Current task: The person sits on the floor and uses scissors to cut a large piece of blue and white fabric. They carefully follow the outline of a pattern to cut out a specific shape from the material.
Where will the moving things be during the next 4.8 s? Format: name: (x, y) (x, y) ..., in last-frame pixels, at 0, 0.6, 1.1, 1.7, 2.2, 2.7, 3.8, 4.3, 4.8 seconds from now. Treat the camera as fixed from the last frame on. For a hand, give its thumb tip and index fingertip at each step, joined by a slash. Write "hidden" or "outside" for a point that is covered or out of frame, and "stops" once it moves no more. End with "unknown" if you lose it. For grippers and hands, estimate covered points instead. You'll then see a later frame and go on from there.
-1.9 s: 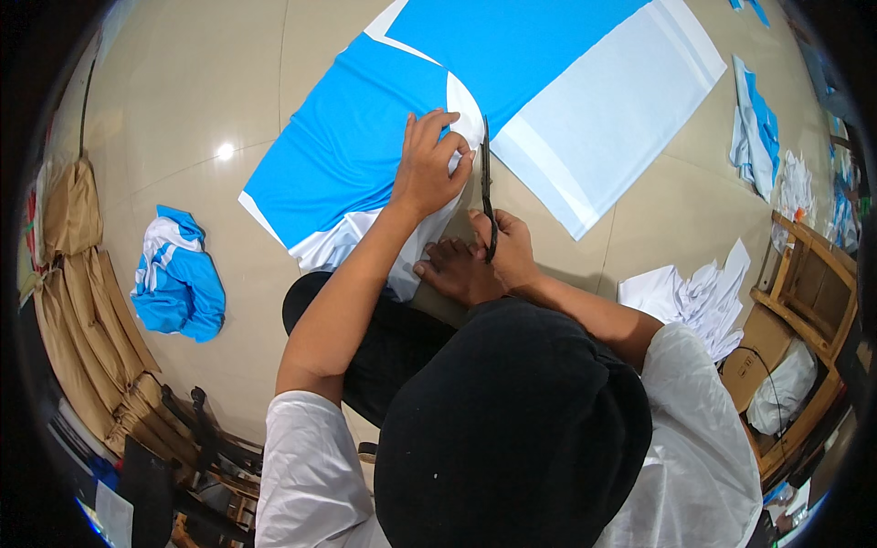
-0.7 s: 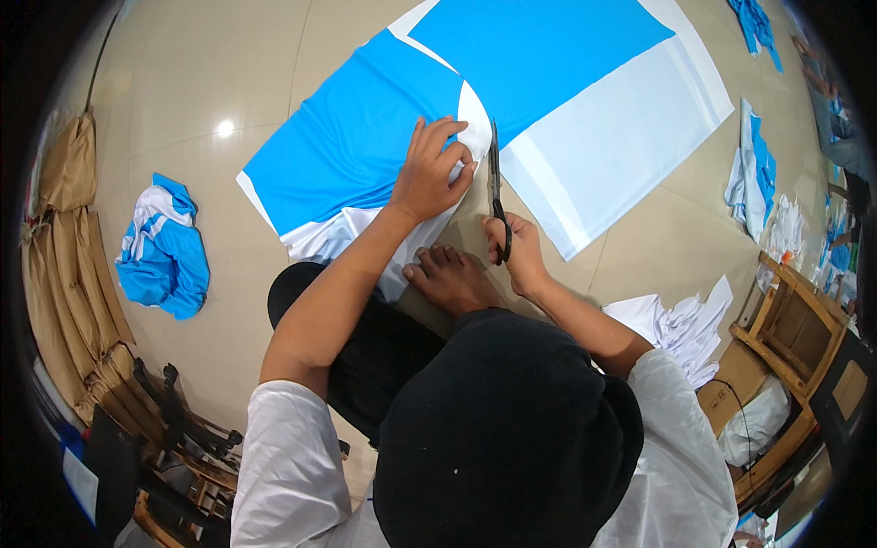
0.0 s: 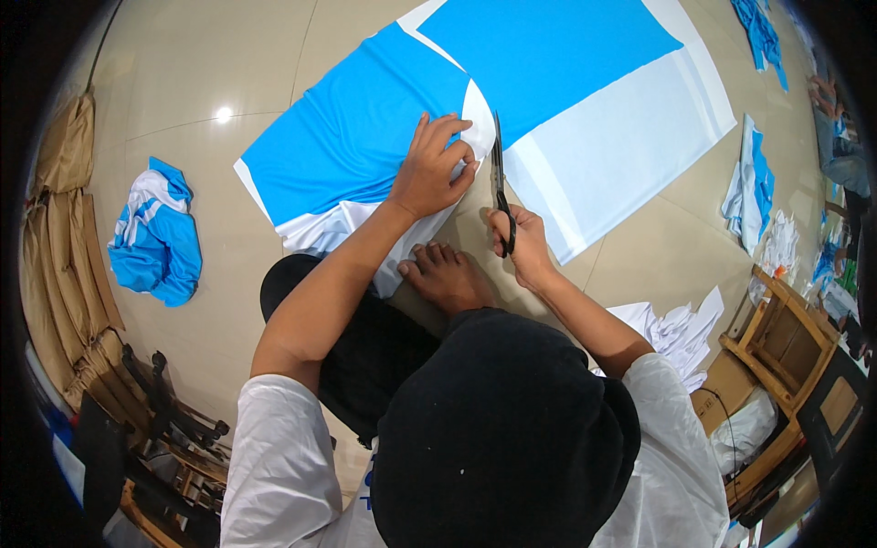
black tailor's scissors: (499, 184) (500, 182) (506, 183) (514, 168) (514, 163) (517, 160) (516, 143) (512, 130) (513, 128)
right hand: (488, 212)/(493, 226) (490, 210)/(497, 225) (498, 213)/(506, 226) (511, 198)/(518, 212) (513, 196)/(523, 206) (520, 195)/(529, 206) (519, 176)/(532, 188) (518, 160)/(533, 171) (518, 159)/(531, 169)

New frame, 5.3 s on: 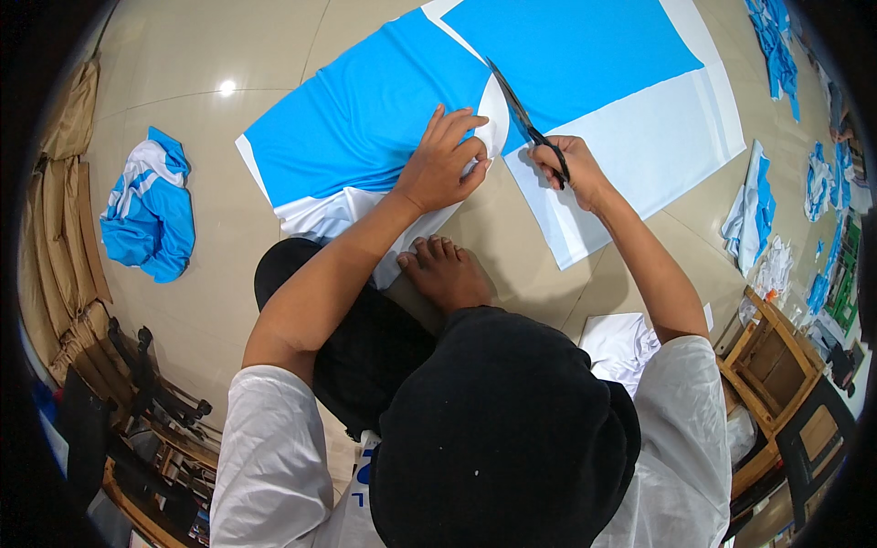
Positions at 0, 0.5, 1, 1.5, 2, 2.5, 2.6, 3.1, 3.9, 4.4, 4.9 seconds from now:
black tailor's scissors: (526, 121) (525, 116) (526, 116) (520, 108) (520, 103) (522, 102) (523, 98) (515, 86) (508, 73) (505, 72) (499, 63)
right hand: (527, 152)/(537, 162) (530, 148)/(543, 160) (534, 150)/(547, 160) (524, 135)/(538, 147) (526, 135)/(538, 144) (527, 131)/(544, 141) (525, 127)/(543, 137) (520, 115)/(538, 126) (516, 101)/(533, 112) (515, 100)/(531, 110) (508, 90)/(525, 100)

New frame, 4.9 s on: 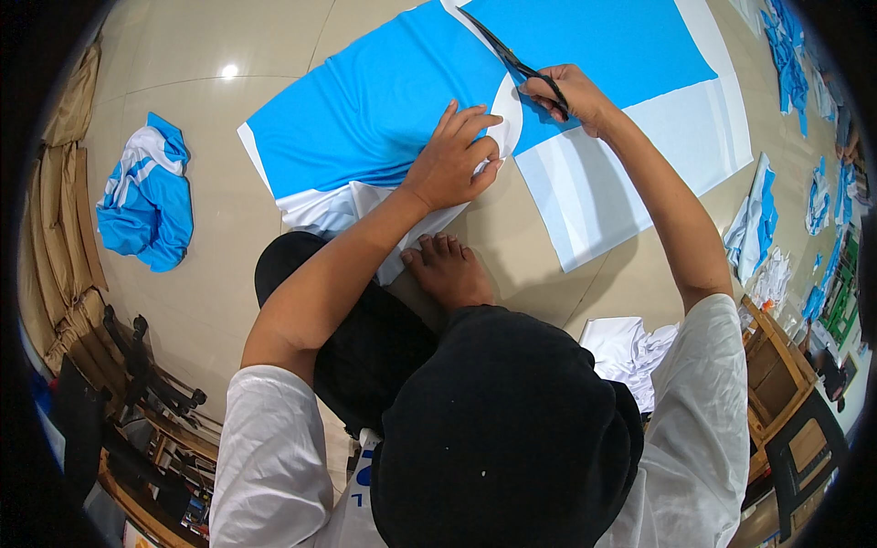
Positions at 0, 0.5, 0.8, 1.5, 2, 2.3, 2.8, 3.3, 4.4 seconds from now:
black tailor's scissors: (513, 60) (512, 57) (507, 54) (505, 51) (495, 43) (492, 37) (679, 222) (673, 317) (687, 317)
large blue and white fabric panel: (610, 110) (610, 110) (610, 110) (610, 110) (610, 110) (610, 110) (610, 110) (624, 99) (621, 99)
smaller blue and white fabric piece: (378, 121) (378, 121) (378, 120) (379, 120) (379, 119) (381, 121) (274, 162) (316, 151) (316, 151)
right hand: (521, 88)/(536, 100) (522, 85)/(537, 96) (521, 82)/(537, 93) (517, 78)/(534, 88) (502, 72)/(520, 88) (487, 61)/(506, 77) (623, 201)/(626, 222) (618, 284)/(616, 300) (615, 285)/(622, 288)

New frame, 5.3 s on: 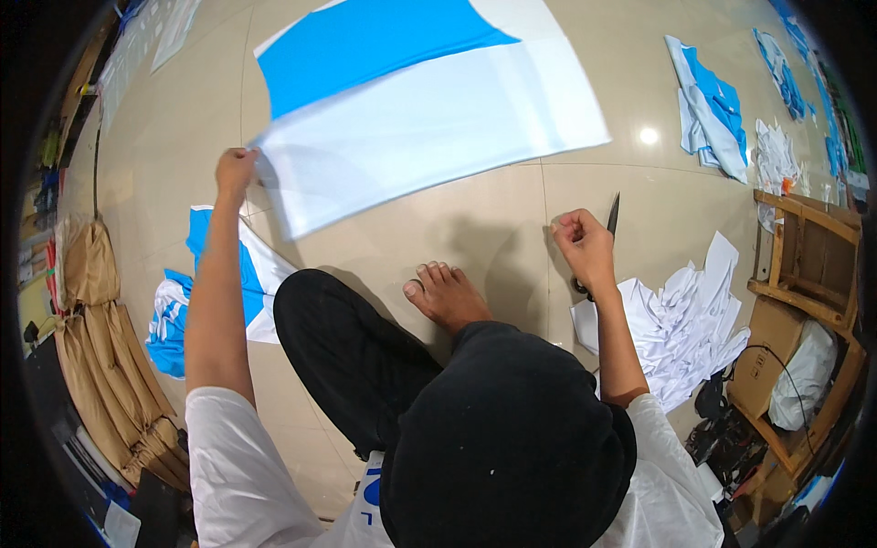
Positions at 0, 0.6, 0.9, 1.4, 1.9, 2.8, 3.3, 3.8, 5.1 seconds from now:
large blue and white fabric panel: (425, 75) (381, 80) (385, 83) (386, 88) (390, 92) (390, 89) stops
left hand: (258, 148)/(246, 157) (227, 193)/(215, 198) (231, 206)/(231, 215) (312, 131)/(301, 111) (406, 93)/(399, 82) (405, 91)/(400, 78) (452, 115)/(442, 80) (437, 119)/(423, 83) (454, 152)/(435, 112)
right hand: (555, 226)/(563, 225) (515, 184)/(533, 185) (529, 185)/(537, 190) (533, 101)/(538, 89) (527, 87)/(532, 87) (528, 86)/(533, 85) (528, 87)/(533, 85) (480, 102)/(497, 73) (487, 104)/(512, 77)

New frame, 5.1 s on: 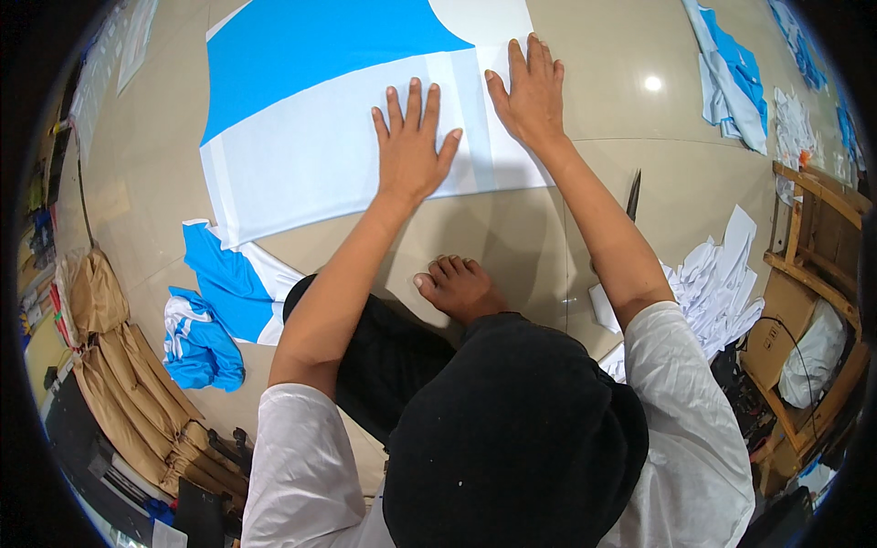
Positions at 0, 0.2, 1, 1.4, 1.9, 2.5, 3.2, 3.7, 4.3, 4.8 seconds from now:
black tailor's scissors: (630, 210) (630, 210) (630, 210) (628, 227) (631, 231) (630, 228) (536, 260) (518, 240) (517, 230) (517, 228)
left hand: (457, 131)/(431, 87) (468, 140)/(442, 97) (476, 138)/(451, 95) (481, 98)/(451, 57) (494, 94)/(470, 50) (474, 128)/(444, 86) (475, 136)/(446, 96) (448, 130)/(413, 96) (449, 131)/(414, 96) unknown
right hand: (489, 74)/(516, 42) (491, 74)/(517, 44) (539, 152)/(565, 123) (603, 232)/(622, 214) (597, 272)/(612, 258) (615, 262)/(622, 255) (528, 272)/(535, 290) (514, 258)/(520, 275) (511, 249)/(521, 269) (509, 246)/(521, 267)

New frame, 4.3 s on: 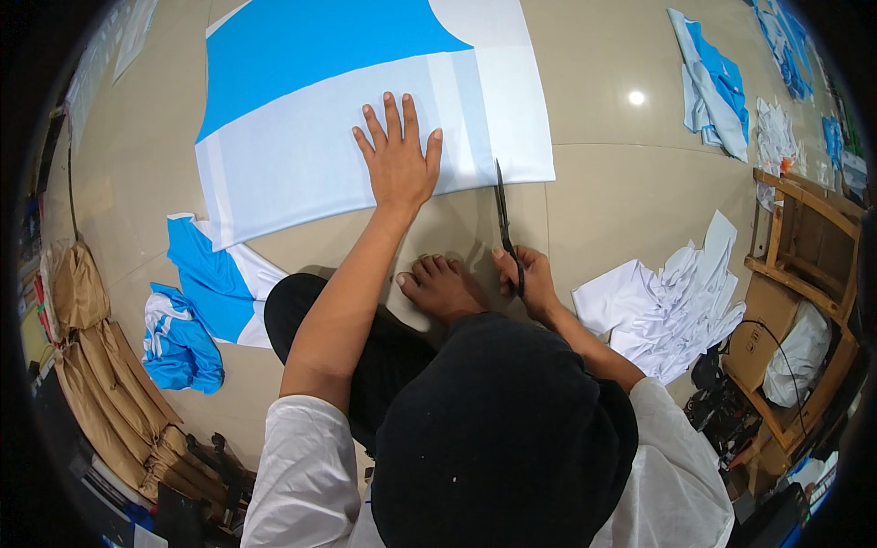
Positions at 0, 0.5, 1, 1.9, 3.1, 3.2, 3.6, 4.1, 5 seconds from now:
black tailor's scissors: (503, 225) (502, 222) (501, 224) (499, 212) (497, 195) (497, 195) (497, 195) (497, 176) (495, 162)
right hand: (494, 251)/(503, 271) (492, 247)/(504, 269) (492, 249)/(501, 271) (491, 239)/(501, 260) (488, 222)/(497, 244) (487, 221)/(498, 242) (487, 221)/(497, 242) (485, 202)/(499, 225) (483, 186)/(494, 206)

